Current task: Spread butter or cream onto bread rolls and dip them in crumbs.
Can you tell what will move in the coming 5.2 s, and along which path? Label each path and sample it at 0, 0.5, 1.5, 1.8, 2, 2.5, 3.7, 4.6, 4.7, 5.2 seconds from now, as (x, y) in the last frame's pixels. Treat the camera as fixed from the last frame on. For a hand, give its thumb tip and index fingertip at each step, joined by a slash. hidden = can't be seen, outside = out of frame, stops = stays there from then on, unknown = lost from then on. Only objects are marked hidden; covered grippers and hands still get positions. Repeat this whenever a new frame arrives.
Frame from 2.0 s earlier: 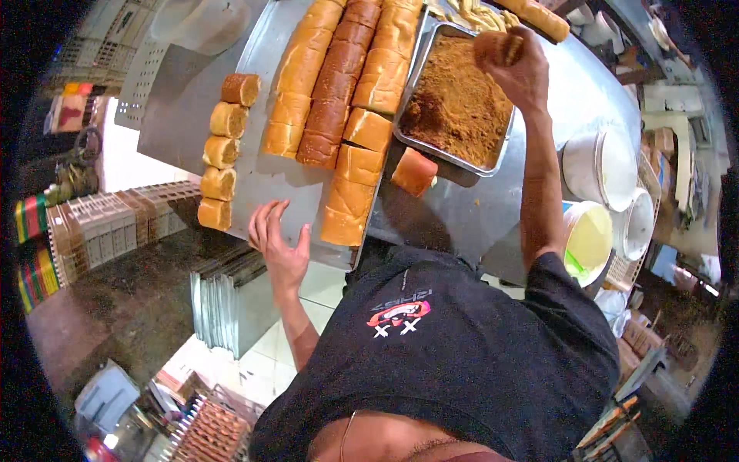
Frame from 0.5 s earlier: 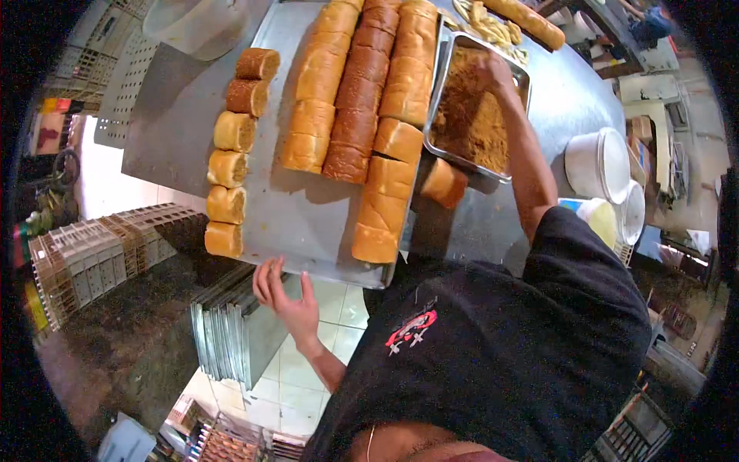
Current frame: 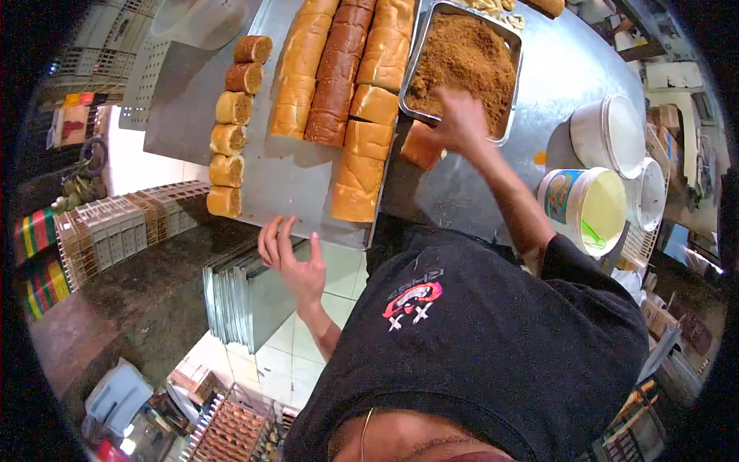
golden bread roll slice: (421, 146) (471, 52) (476, 66) (355, 0) (264, 12) (262, 26) stops
green spatula: (592, 234) (592, 234) (592, 234) (592, 234) (592, 234) (592, 234) (592, 234) (588, 219) (599, 222) (627, 251)
golden bread roll slice: (288, 122) (288, 122) (288, 122) (288, 122) (288, 122) (288, 122) (269, 154) (343, 159) (423, 165) (624, 233)
left hand: (314, 236)/(294, 219) (346, 230)/(331, 208) (322, 220)/(306, 200) (304, 221)/(287, 204) (294, 226)/(276, 210) (288, 220)/(269, 203) (281, 135)/(263, 122) (348, 160)/(331, 142) (411, 173)/(394, 147) (606, 252)/(634, 199)
right hand: (422, 126)/(439, 91) (451, 77)/(490, 41) (476, 72)/(483, 42) (365, 13)/outside (267, 16)/outside (311, 1)/outside (613, 225)/(615, 219) (587, 210)/(588, 211) (596, 222)/(596, 221) (608, 270)/(617, 260)

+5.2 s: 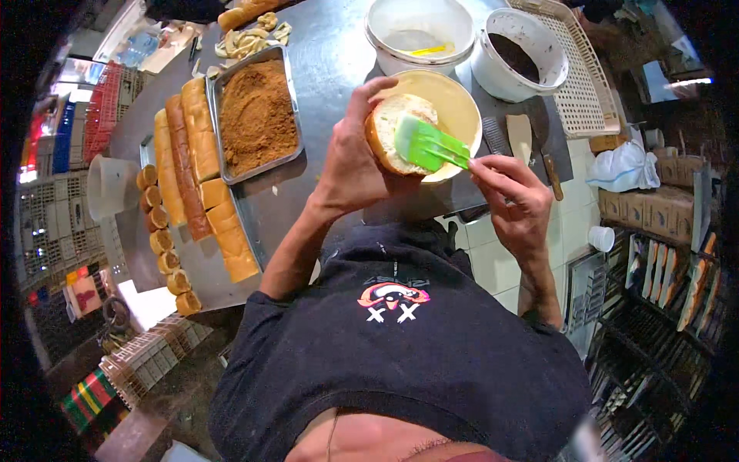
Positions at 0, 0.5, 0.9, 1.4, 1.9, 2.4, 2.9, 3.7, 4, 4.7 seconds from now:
green spatula: (439, 147) (418, 122) (411, 150) (426, 126) (406, 130) (388, 114) (383, 126) (383, 107) (383, 94) (438, 56)
golden bread roll slice: (400, 133) (361, 167) (304, 190) (357, 155) (373, 164) (336, 133) (333, 122) (211, 243) (224, 255) (268, 239)
left hand: (430, 169)/(397, 81) (394, 198)/(326, 114) (350, 208)/(278, 157) (383, 183)/(344, 118) (403, 194)/(353, 111) (296, 117)/(349, 100) (293, 109)/(349, 91) (197, 250)/(200, 242) (240, 263)/(211, 248) (262, 255)/(236, 256)
right hand: (484, 181)/(472, 162) (473, 151)/(456, 131) (423, 139)/(424, 139) (463, 159)/(459, 138) (455, 160)/(439, 147) (422, 153)/(419, 132) (424, 152)/(416, 142) (431, 143)/(417, 118) (421, 127)/(415, 109) (469, 90)/(473, 77)

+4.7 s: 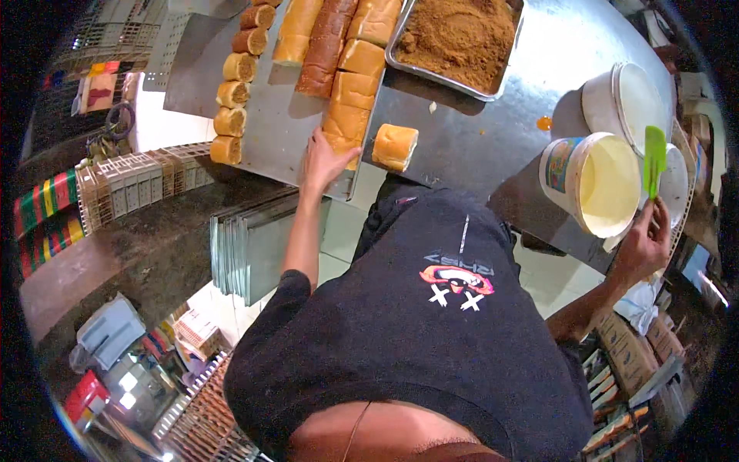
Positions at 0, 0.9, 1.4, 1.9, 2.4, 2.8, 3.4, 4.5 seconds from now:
green spatula: (655, 165) (668, 214) (673, 213) (582, 167) (606, 179) (604, 173) (629, 155) (625, 194)
golden bread roll slice: (341, 150) (419, 91) (457, 124) (399, 124) (541, 123) (624, 148) (608, 156) (609, 169)
left hand: (358, 150)/(324, 132) (431, 87)/(391, 82) (460, 123)/(442, 110) (341, 113)/(400, 90) (496, 73)/(547, 96) (592, 86)/(627, 121) (587, 109)/(606, 126) (584, 189)/(610, 119)
right hand: (650, 202)/(656, 196) (657, 247)/(662, 242) (660, 248)/(664, 243) (604, 178)/(602, 172) (622, 201)/(618, 199) (607, 209)/(616, 202) (621, 193)/(632, 189) (622, 235)/(634, 224)

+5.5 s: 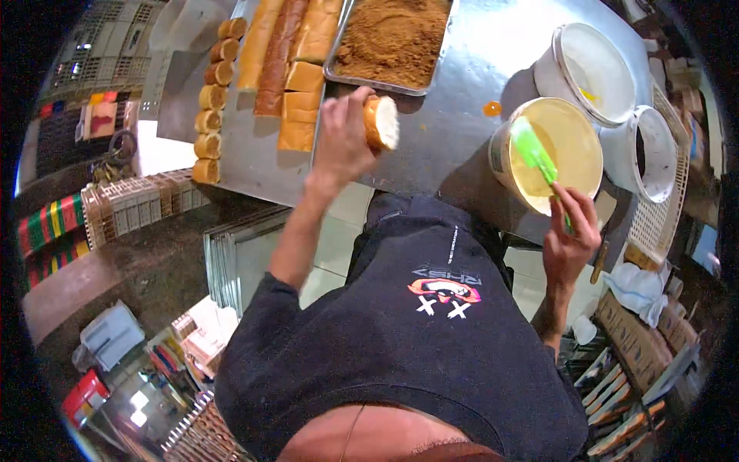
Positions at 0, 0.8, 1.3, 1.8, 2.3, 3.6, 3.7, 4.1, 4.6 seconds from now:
green spatula: (536, 155) (543, 156) (530, 160) (566, 162) (572, 156) (529, 165) (531, 140) (551, 125) (570, 143)
golden bread roll slice: (379, 122) (338, 113) stops
dark brown bread roll slice: (268, 103) (268, 103) (255, 138) (566, 154) (586, 195) (559, 146) (535, 144) (395, 115) (383, 129)
left hand: (382, 140)/(374, 95) (281, 102)/(268, 100) (267, 151)/(248, 140) (535, 179)/(547, 99) (530, 217)/(556, 122) (492, 81)/(539, 105) (486, 89)/(526, 109) (404, 139)/(383, 101) (307, 145)/(284, 131)
right hand: (558, 202)/(557, 182) (569, 165)/(569, 163) (557, 170)/(559, 169) (574, 213)/(587, 197) (584, 211)/(590, 193) (557, 202)/(555, 193) (549, 177)/(551, 167) (560, 182)/(566, 160) (588, 171)/(590, 166)

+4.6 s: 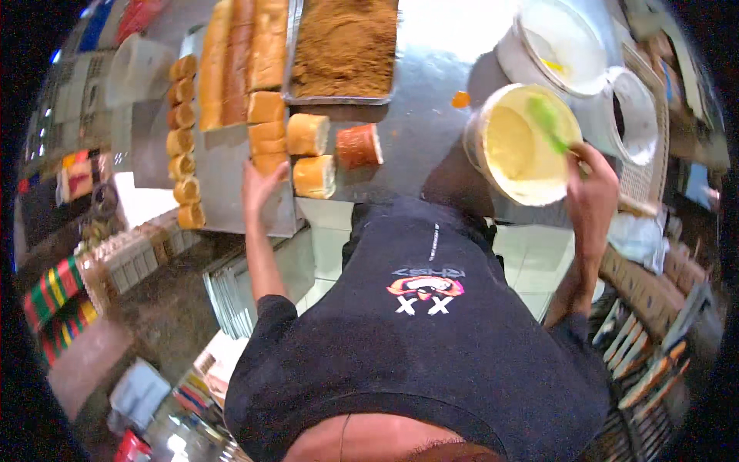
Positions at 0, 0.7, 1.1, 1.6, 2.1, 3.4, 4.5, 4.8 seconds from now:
green spatula: (551, 127) (533, 147) (519, 187) (518, 147) (525, 144) (595, 135) (482, 151) (503, 184)
golden bread roll slice: (270, 164) (295, 138) (485, 167) (423, 162) (453, 142) (419, 144) hidden hidden
golden bread roll slice: (267, 137) (267, 137) (267, 137) (267, 137) (267, 137) (267, 137) (414, 140) (448, 168)
left hand: (286, 167)/(261, 156) (326, 154)/(284, 113) (478, 188)/(465, 86) (429, 175)/(402, 114) (399, 97)/(457, 108) (400, 145)/(404, 104) (412, 172)/(378, 90) (453, 198)/(444, 91)
right hand: (572, 154)/(574, 147) (553, 186)/(552, 175) (547, 224)/(547, 206) (545, 161)/(537, 155) (557, 182)/(555, 167) (596, 184)/(605, 165) (523, 193)/(524, 176) (543, 214)/(540, 204)

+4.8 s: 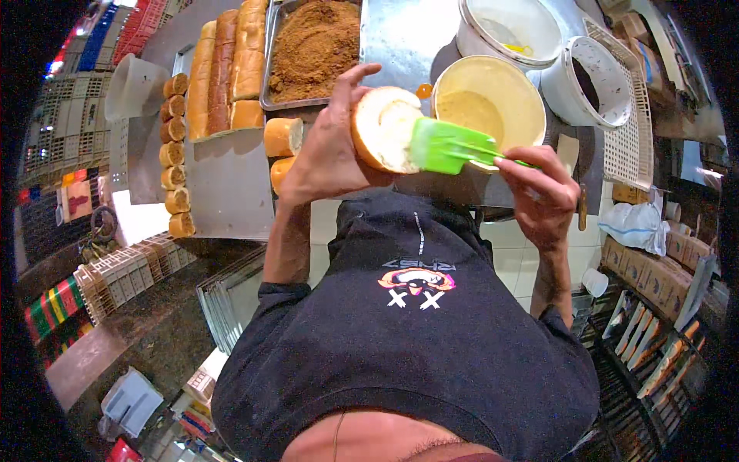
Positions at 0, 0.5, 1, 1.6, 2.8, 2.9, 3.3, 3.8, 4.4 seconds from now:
green spatula: (457, 147) (478, 117) (485, 112) (427, 124) (512, 111) (497, 128) (469, 140) (441, 110) (432, 109)
golden bread roll slice: (388, 129) (334, 152) (368, 116) (399, 132) (322, 168) stops
golden bread roll slice: (197, 128) (197, 128) (197, 128) (197, 128) (202, 131) (202, 124) (210, 175) (299, 120) (397, 136)
left hand: (406, 165)/(376, 63) (344, 174)/(321, 119) (326, 97)/(377, 90) (363, 105)/(418, 102) (218, 134)/(195, 138) (209, 121)/(189, 128) (216, 173)/(206, 170) (331, 150)/(293, 96) (418, 181)/(381, 75)
right hand: (507, 173)/(498, 159) (506, 119)/(504, 117) (522, 135)/(518, 127) (470, 136)/(463, 130) (540, 122)/(539, 117) (527, 125)/(528, 124) (484, 132)/(480, 132) (478, 147)/(472, 130) (485, 143)/(472, 127)

